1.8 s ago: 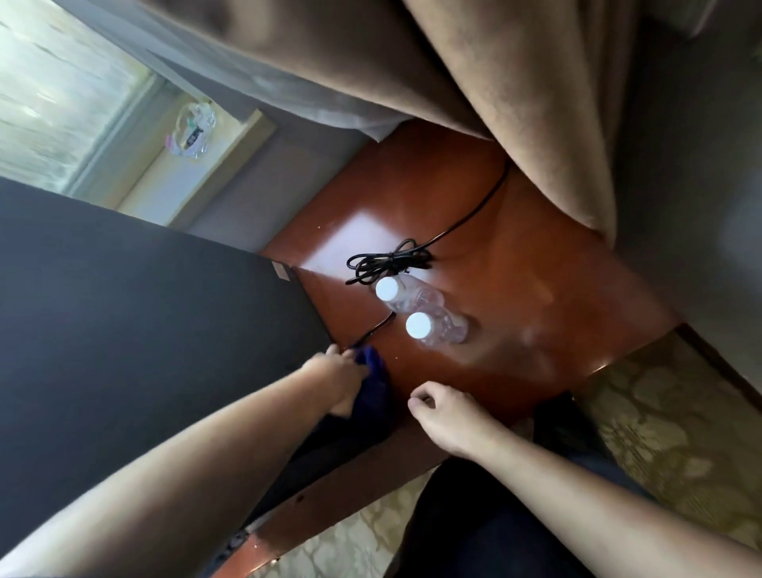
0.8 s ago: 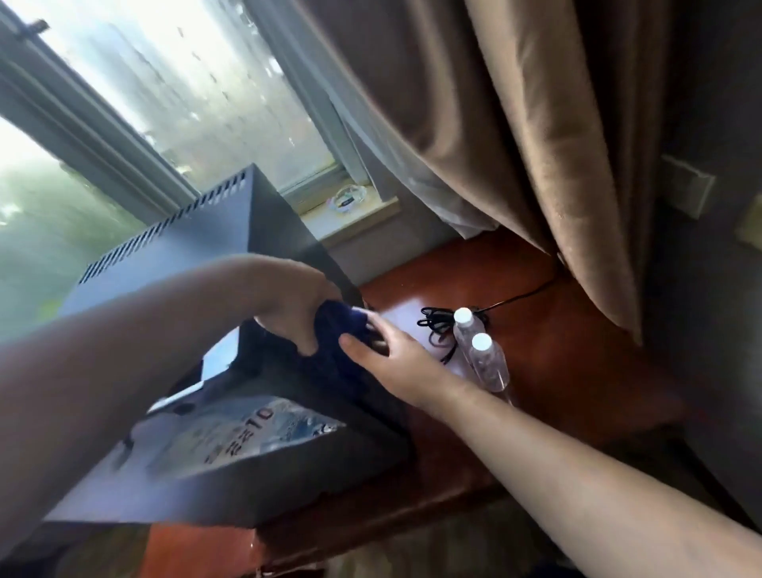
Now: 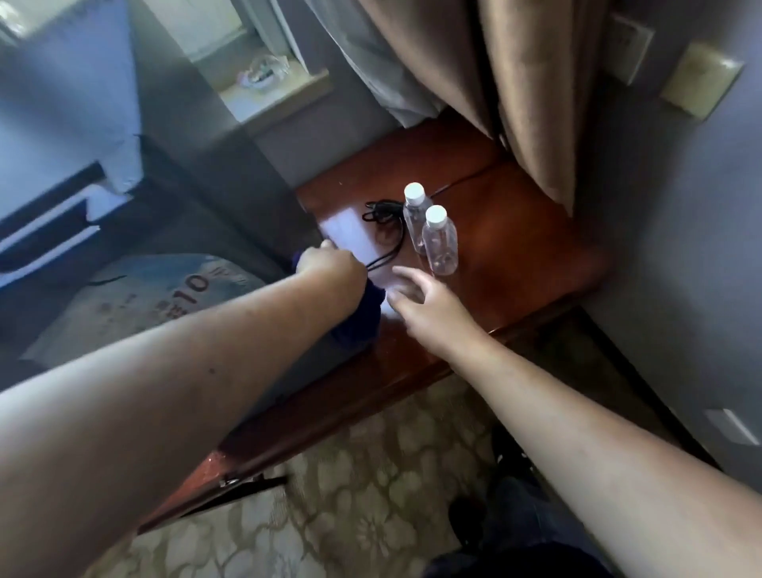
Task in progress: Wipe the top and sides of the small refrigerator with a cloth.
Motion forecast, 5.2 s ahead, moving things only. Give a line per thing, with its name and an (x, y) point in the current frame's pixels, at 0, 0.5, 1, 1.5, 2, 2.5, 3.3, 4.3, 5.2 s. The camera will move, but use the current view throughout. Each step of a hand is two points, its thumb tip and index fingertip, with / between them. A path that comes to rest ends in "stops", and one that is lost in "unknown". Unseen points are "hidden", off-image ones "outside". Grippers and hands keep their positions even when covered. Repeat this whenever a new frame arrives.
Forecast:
blue cloth: (361, 307) (389, 327) (355, 283) (327, 248) (383, 292) (358, 258) (105, 380) outside outside
left hand: (341, 291)/(347, 274) (375, 315)/(376, 308) (321, 263)/(323, 240) (309, 225)/(302, 193) (365, 288)/(363, 281) (336, 261)/(336, 241) (76, 411)/(72, 288) outside outside
right hand: (392, 292)/(392, 268) (431, 322)/(426, 307) (349, 317)/(352, 262) (363, 318)/(378, 269) (437, 363)/(437, 331) (430, 310)/(433, 263) (20, 438)/(7, 235) outside outside/(21, 98)

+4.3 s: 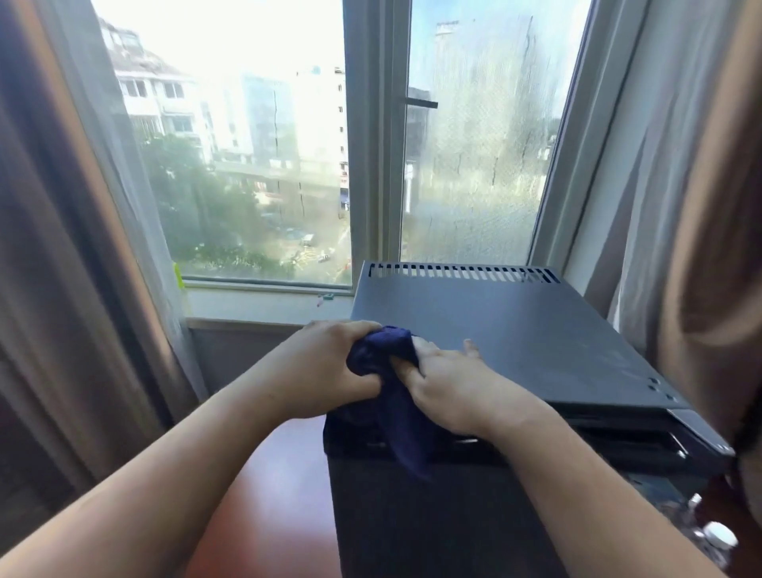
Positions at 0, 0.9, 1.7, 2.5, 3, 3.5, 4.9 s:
blue cloth: (391, 379) (584, 370) (398, 310) (295, 423) (306, 403) (331, 297) (326, 424)
left hand: (373, 373)/(388, 348) (569, 355)/(596, 330) (385, 319)/(412, 290) (283, 432)/(302, 392) (296, 416)/(320, 367) (332, 304)/(328, 308) (319, 427)/(340, 388)
right hand: (397, 348)/(392, 343) (607, 358)/(595, 346) (407, 323)/(427, 327) (241, 461)/(245, 438) (266, 436)/(281, 425) (313, 315)/(338, 299) (245, 415)/(312, 438)

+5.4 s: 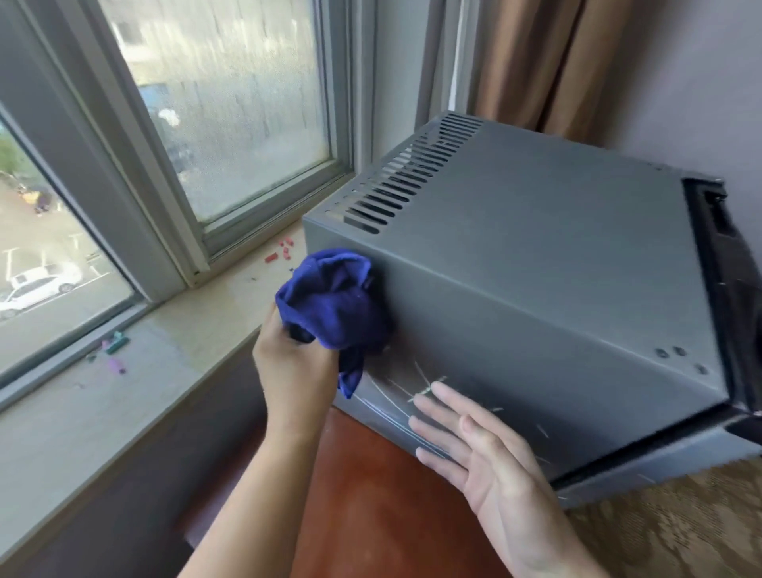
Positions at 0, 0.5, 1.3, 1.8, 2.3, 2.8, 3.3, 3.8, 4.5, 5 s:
blue cloth: (336, 307) (442, 398) (645, 514) (605, 534) (530, 485) (335, 357) (364, 357) (574, 520) (399, 398) (335, 376)
left hand: (329, 326)/(324, 327) (442, 414)/(421, 387) (631, 536)/(613, 468) outside/(557, 479) (512, 511)/(497, 476) (311, 373)/(303, 347) (346, 378)/(351, 355) (561, 534)/(560, 515) (392, 411)/(382, 381) (343, 395)/(341, 373)
right hand: (454, 435)/(427, 390) (510, 462)/(475, 451) (657, 523)/(607, 502) (633, 526)/(580, 518) (547, 478)/(513, 470) (344, 341)/(327, 347) (392, 357)/(371, 350) (611, 550)/(554, 525) (412, 406)/(384, 395) (355, 392)/(339, 385)

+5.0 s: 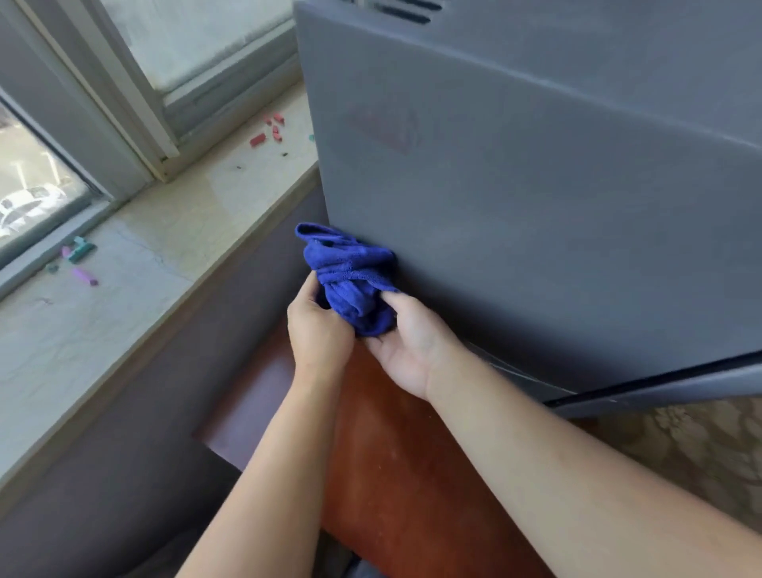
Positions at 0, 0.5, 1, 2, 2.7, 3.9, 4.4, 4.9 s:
blue cloth: (351, 278) (603, 426) (688, 399) (540, 417) (390, 262) (336, 285) (505, 405) (450, 379)
left hand: (362, 300)/(358, 274) (583, 419)/(594, 417) (641, 379)/(633, 361) (517, 405)/(515, 389) (356, 255)/(359, 253) (320, 279)/(326, 286) (503, 406)/(503, 414) (442, 379)/(440, 373)
right hand: (377, 295)/(356, 288) (613, 430)/(584, 409) (707, 427)/(665, 381) (552, 423)/(551, 414) (418, 284)/(417, 279) (364, 315)/(363, 303) unknown

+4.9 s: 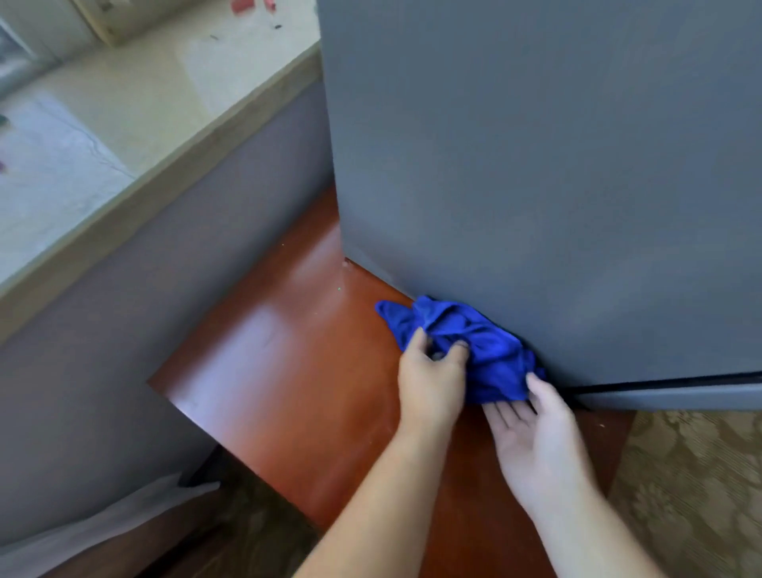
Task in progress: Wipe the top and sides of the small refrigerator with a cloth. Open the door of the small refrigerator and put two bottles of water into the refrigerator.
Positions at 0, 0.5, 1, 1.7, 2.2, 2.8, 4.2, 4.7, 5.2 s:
blue cloth: (472, 348) (346, 261) (505, 191) outside (554, 481) (630, 471) stops
clear water bottle with white cap: hidden hidden hidden hidden hidden (654, 72) (654, 72) outside outside
clear water bottle with white cap: hidden hidden hidden hidden hidden (696, 86) (696, 86) outside outside
left hand: (461, 347)/(458, 339) (335, 259)/(343, 243) (519, 178)/(549, 119) outside (650, 497)/(577, 412) outside (761, 24)/outside outside unknown
right hand: (519, 376)/(504, 366) (373, 288)/(368, 275) (660, 289)/(604, 236) unknown

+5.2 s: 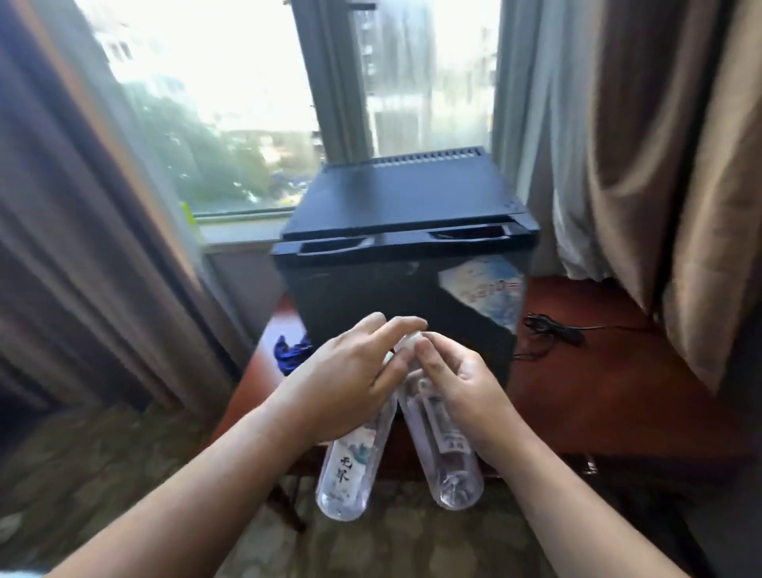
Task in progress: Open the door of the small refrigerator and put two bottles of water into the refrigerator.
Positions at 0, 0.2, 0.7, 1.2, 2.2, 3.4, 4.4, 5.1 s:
clear water bottle with white cap: (356, 450) (258, 458) (216, 374) (230, 333) (291, 372) hidden hidden (404, 353)
clear water bottle with white cap: (439, 439) (337, 441) (262, 336) (261, 307) (306, 350) (424, 319) (412, 302) (408, 297)
black mini refrigerator door: (405, 304) (405, 304) (405, 304) (426, 315) (559, 414) stops
left hand: (414, 346)/(427, 322) (299, 344)/(315, 331) (227, 287)/(235, 273) (238, 258)/(252, 248) (295, 316)/(310, 303) (397, 309)/(404, 316) (382, 315)/(382, 294) (394, 342)/(386, 317)
right hand: (417, 341)/(396, 345) (304, 340)/(284, 348) (280, 231)/(269, 230) (263, 249)/(284, 249) (290, 360)/(327, 328) (419, 317)/(433, 314) (404, 326)/(436, 312) (387, 327)/(399, 322)

